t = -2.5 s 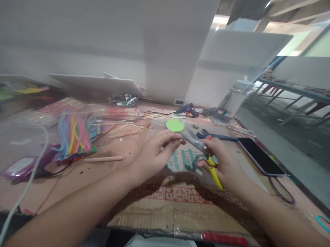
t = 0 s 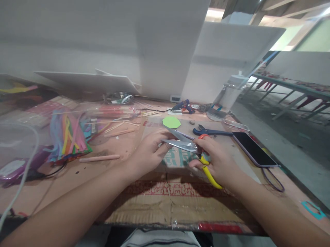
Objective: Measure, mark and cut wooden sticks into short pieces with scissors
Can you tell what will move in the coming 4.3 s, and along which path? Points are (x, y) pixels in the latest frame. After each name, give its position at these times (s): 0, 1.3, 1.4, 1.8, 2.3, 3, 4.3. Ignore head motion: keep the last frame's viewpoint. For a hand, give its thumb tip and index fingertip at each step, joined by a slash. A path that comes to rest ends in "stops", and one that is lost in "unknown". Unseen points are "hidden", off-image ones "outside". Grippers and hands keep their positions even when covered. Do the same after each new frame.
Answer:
scissors with yellow and red handles: (197, 150) (201, 147) (203, 148) (199, 148) (197, 149) (198, 151) (181, 154)
short wooden stick: hidden (161, 135) (167, 130) hidden hidden hidden (174, 114)
left hand: (174, 141)/(179, 145) (175, 139)/(161, 146) (172, 134)/(169, 145) (176, 138)/(178, 142) (174, 140)/(179, 142) (173, 142)/(177, 147) (177, 95)/(181, 103)
right hand: (188, 163)/(191, 147) (190, 150)/(194, 140) (191, 151)/(195, 140) (191, 160)/(193, 142) (189, 162)/(192, 144) (189, 163)/(192, 145) (187, 156)/(181, 149)

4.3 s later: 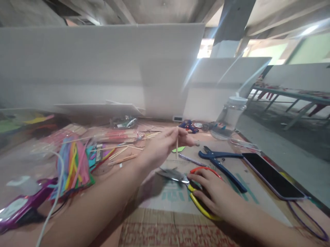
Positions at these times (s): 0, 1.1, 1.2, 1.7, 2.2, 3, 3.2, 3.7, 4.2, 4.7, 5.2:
bunch of short wooden sticks: hidden (159, 135) (159, 135) (157, 136) (157, 135) (178, 144) (180, 146) (183, 144) (179, 146) stops
left hand: (179, 126)/(183, 133) (159, 137)/(155, 135) (157, 136)/(155, 134) (154, 137)/(151, 134) (155, 137)/(152, 133) (179, 146)/(181, 150) (181, 149)/(182, 152) (179, 144)/(179, 147) (178, 145)/(179, 147) (177, 146)/(182, 142) (167, 138)/(169, 138)
right hand: (195, 187)/(187, 177) (178, 143)/(175, 148) (178, 144)/(175, 148) (177, 146)/(175, 150) (176, 147)/(174, 151) (181, 143)/(178, 151) (180, 145)/(176, 149) (182, 140)/(179, 144) (177, 150)/(173, 151) (179, 143)/(175, 146) (178, 142)/(175, 147)

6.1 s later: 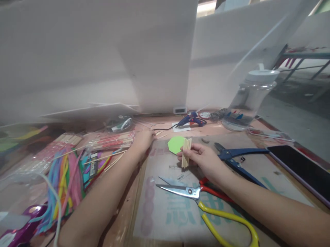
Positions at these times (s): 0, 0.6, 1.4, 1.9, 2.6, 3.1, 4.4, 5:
bunch of short wooden sticks: (186, 152) (188, 150) (185, 155) (187, 158) (187, 156) (186, 156) (186, 160) (184, 161)
left hand: (155, 137)/(155, 137) (155, 136)/(154, 137) (157, 140)/(155, 136) (155, 137)/(157, 140) (175, 157)/(178, 158) (176, 161)/(179, 161) (181, 159)/(184, 164) (178, 157)/(181, 160)
right hand: (181, 149)/(180, 151) (182, 148)/(182, 147) (181, 151)/(180, 153) (183, 152)/(180, 154) (182, 154)/(179, 150) (180, 156)/(178, 152) (178, 155)/(178, 156) (176, 156)/(172, 155)

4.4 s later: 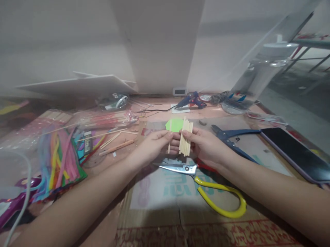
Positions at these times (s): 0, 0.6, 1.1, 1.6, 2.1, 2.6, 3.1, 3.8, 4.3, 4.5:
bunch of short wooden sticks: (186, 137) (183, 139) (182, 140) (179, 136) (180, 135) (177, 135) (174, 135) (172, 134) stops
left hand: (182, 134)/(184, 141) (178, 134)/(180, 138) (180, 139)/(176, 143) (177, 141)/(180, 143) (178, 142)/(180, 142) (173, 139)/(180, 126) (180, 139)/(183, 136) (178, 136)/(181, 136) (180, 134)/(183, 137) (183, 135)/(186, 137)
right hand: (178, 131)/(178, 133) (176, 134)/(172, 133) (174, 136)/(172, 132) (174, 139)/(171, 137) (173, 140)/(170, 137) (172, 139)/(172, 140) (169, 142)/(171, 148) (176, 140)/(171, 142) (173, 140)/(170, 143) (172, 140)/(169, 141)

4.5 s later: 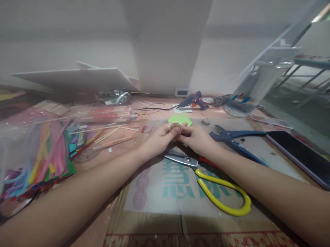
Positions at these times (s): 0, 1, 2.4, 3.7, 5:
bunch of short wooden sticks: (175, 128) (175, 126) (180, 129) (180, 134) (171, 127)
left hand: (188, 128)/(190, 133) (188, 127)/(193, 129) (179, 129)/(179, 132) (185, 140)/(182, 138) (179, 128)/(175, 132)

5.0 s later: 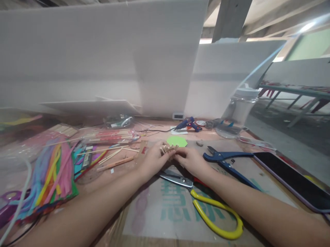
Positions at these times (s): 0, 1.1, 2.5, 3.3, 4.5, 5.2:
scissors with yellow and red handles: (194, 189) (194, 189) (194, 189) (194, 189) (194, 189) (208, 162)
bunch of short wooden sticks: (168, 149) (170, 151) (175, 149) (174, 153) (157, 148) (157, 148)
left hand: (175, 150)/(171, 153) (175, 155)/(172, 156) (166, 142)/(163, 149) (178, 147)/(178, 155) unknown
right hand: (173, 155)/(169, 159) (170, 158)/(169, 162) (172, 157)/(170, 160) (167, 161)/(167, 163) (210, 212)/(190, 182) (193, 166)/(194, 148)

